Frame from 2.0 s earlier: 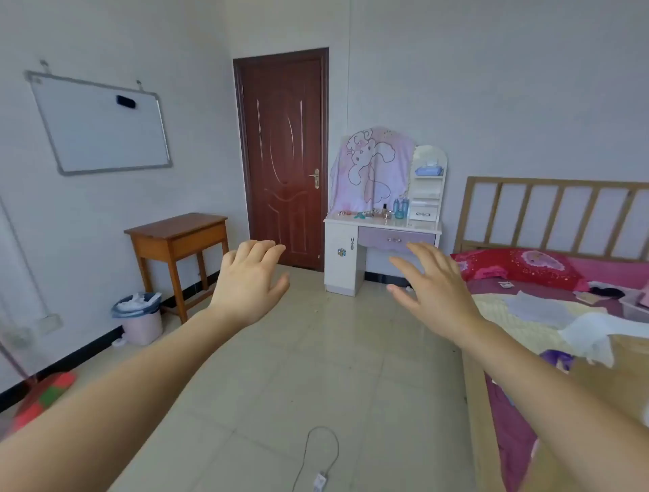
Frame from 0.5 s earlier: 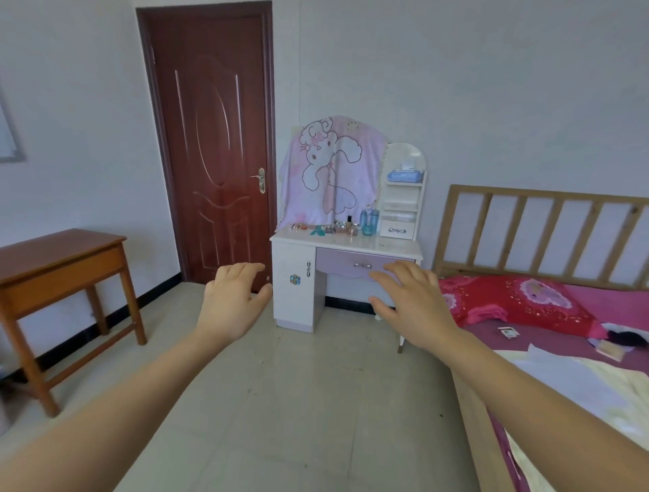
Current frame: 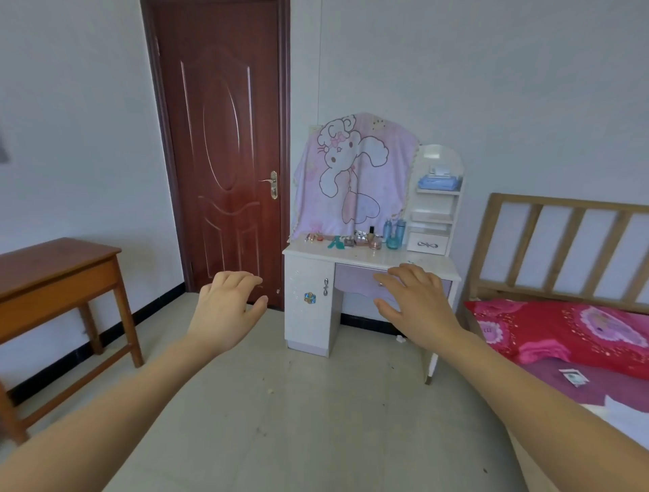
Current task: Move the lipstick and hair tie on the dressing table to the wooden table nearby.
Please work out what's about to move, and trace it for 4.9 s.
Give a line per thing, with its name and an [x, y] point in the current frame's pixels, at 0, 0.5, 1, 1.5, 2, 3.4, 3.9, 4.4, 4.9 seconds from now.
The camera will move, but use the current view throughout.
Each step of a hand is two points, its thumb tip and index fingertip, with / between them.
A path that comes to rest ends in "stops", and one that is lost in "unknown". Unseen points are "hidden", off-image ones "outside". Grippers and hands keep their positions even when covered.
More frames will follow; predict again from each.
left hand: [268, 292]/[261, 278] [279, 246]/[276, 242] [290, 230]/[287, 226] [267, 225]/[265, 223] [295, 233]/[294, 233] [304, 238]/[302, 236] stops
right hand: [375, 297]/[373, 274] [338, 253]/[341, 241] [329, 232]/[332, 230] [307, 230]/[310, 232] [324, 238]/[326, 237] [312, 233]/[316, 234] [312, 235]/[316, 235] [317, 236]/[320, 232] [321, 231]/[322, 233]

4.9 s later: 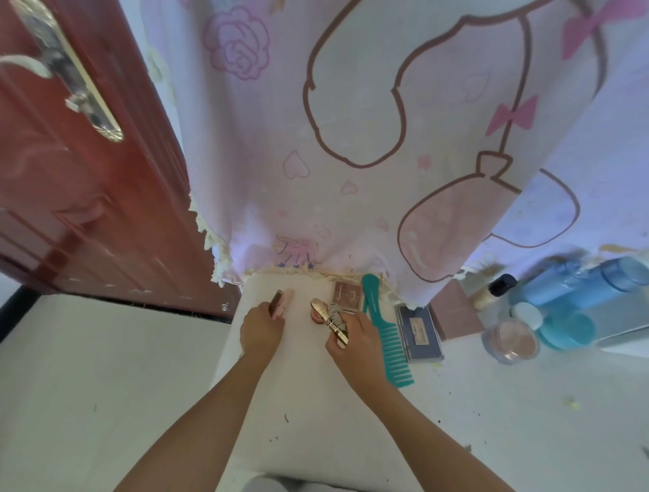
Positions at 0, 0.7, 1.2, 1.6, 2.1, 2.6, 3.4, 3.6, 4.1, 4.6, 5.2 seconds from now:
pink and brown lipstick pair: [278, 306] [197, 381] outside hidden hidden hidden hidden hidden hidden hidden hidden
gold lipstick tube: [330, 322] [263, 353] outside hidden hidden hidden hidden hidden hidden hidden hidden
pale green scrunchie hair tie: [338, 319] [271, 340] outside hidden hidden hidden hidden hidden hidden hidden hidden
left hand: [278, 316]/[271, 316] [214, 379]/[205, 376] outside unknown
right hand: [331, 334]/[335, 323] [273, 357]/[271, 345] outside unknown

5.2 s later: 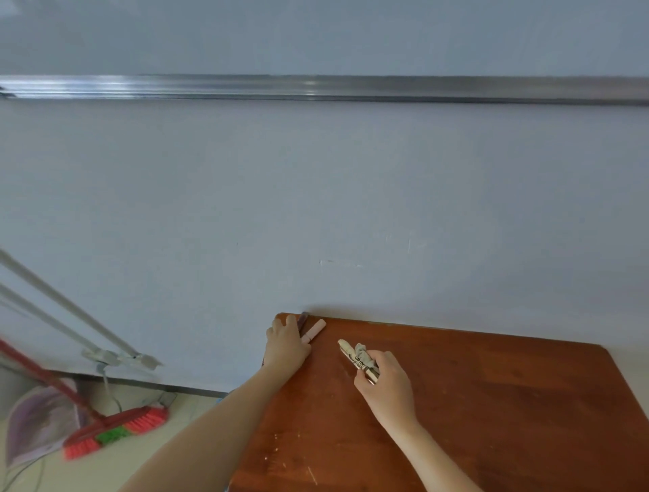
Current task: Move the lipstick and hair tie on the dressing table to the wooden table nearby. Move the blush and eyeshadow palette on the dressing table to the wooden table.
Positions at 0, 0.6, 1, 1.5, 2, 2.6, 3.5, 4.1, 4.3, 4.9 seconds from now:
pink and brown lipstick pair: [308, 331] [298, 341] [297, 347] stops
gold lipstick tube: [358, 361] [325, 333] [313, 343] stops
pale green scrunchie hair tie: [365, 356] [331, 333] [331, 333] [325, 324] [325, 329] [325, 323] stops
left hand: [303, 340]/[294, 321] [302, 345]/[296, 330] [301, 349]/[296, 329] [295, 339]/[294, 326] [287, 344]/[290, 320] [332, 380]/[350, 340] unknown
right hand: [358, 368]/[358, 355] [325, 336]/[332, 329] [329, 334]/[329, 317] [325, 328]/[319, 312] [324, 335]/[321, 310] [413, 416]/[430, 377] unknown

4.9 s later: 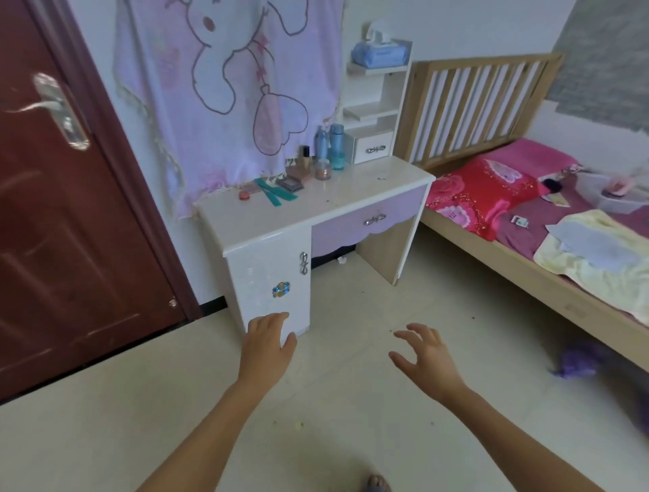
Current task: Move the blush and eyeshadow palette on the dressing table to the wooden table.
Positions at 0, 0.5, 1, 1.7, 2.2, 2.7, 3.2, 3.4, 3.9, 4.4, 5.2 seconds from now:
small round pink blush pot: [244, 195] [244, 195] [244, 195] [244, 195] [244, 195] [242, 199] [210, 213] [194, 244] [272, 401] outside hidden
small square eyeshadow palette: [253, 188] [253, 188] [253, 188] [253, 188] [249, 187] [249, 192] [222, 199] [202, 221] [205, 342] [138, 469] outside
left hand: [296, 328]/[286, 314] [312, 248]/[304, 238] [242, 212]/[234, 208] [236, 198]/[226, 196] [247, 192]/[235, 188] [243, 193]/[235, 193] [215, 209]/[199, 208] [200, 238]/[177, 239] [273, 382]/[245, 415] outside unknown
right hand: [390, 350]/[394, 329] [373, 245]/[373, 238] [305, 191]/[305, 195] [271, 190]/[268, 186] [252, 187]/[243, 180] [251, 191]/[242, 185] [226, 199]/[209, 193] [211, 222]/[188, 219] [224, 343]/[183, 360] [166, 462]/outside unknown

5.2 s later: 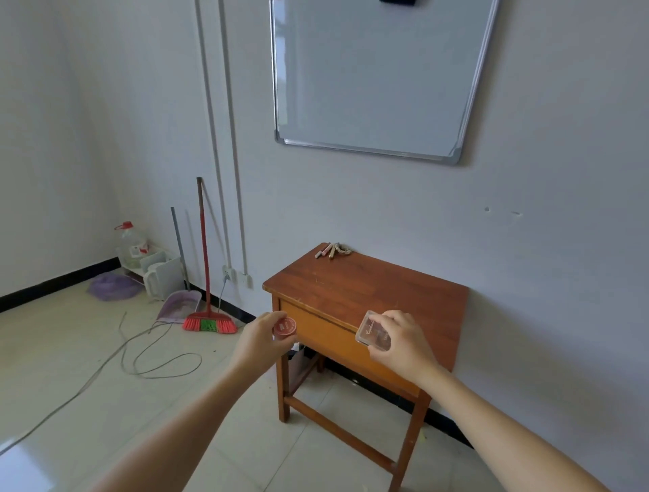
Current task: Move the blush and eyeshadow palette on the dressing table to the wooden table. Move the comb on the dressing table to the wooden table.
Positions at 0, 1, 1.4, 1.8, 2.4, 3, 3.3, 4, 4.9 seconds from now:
small round pink blush pot: [285, 327] [328, 248] [338, 251] [342, 254] [340, 251] [340, 251] [340, 251] hidden hidden
small square eyeshadow palette: [373, 332] [382, 256] [372, 258] [371, 254] [354, 251] [352, 248] [352, 248] hidden hidden
left hand: [297, 335]/[287, 312] [333, 252]/[330, 245] [341, 254]/[339, 246] [342, 268]/[341, 259] [315, 251]/[312, 250] [326, 256]/[326, 256] [370, 259]/[374, 261] [371, 317]/[384, 330] unknown
right hand: [368, 342]/[367, 308] [380, 262]/[382, 250] [368, 264]/[371, 253] [367, 260]/[372, 249] [353, 258]/[355, 253] [361, 254]/[362, 249] [393, 262]/[401, 257] [358, 365]/[368, 404] unknown

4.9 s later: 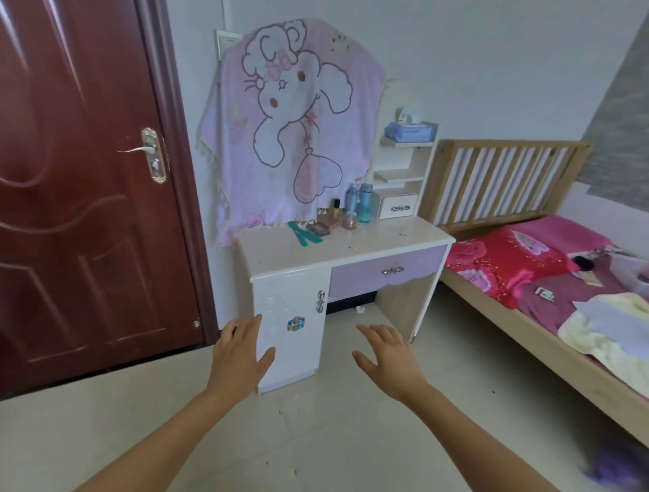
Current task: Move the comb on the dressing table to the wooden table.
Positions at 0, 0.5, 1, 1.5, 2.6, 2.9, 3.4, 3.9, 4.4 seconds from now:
teal fine-tooth tail comb: [300, 237] [300, 237] [300, 237] [300, 237] [299, 234] [296, 236] [284, 235] [265, 245] [255, 300]
teal wide-tooth comb: [309, 233] [309, 233] [309, 233] [309, 233] [306, 234] [305, 235] [298, 229] [276, 238] [262, 270]
left hand: [277, 343]/[258, 313] [322, 289]/[304, 281] [339, 252]/[325, 245] [311, 246]/[301, 243] [308, 240]/[298, 240] [298, 240]/[293, 243] [289, 241]/[285, 244] [277, 249]/[262, 252] [275, 303]/[264, 313]
right hand: [355, 349]/[357, 319] [376, 285]/[377, 275] [385, 230]/[376, 239] [335, 243]/[331, 238] [313, 245]/[316, 239] [315, 244]/[317, 239] [308, 238]/[309, 235] [298, 244]/[289, 238] [291, 270]/[275, 266]

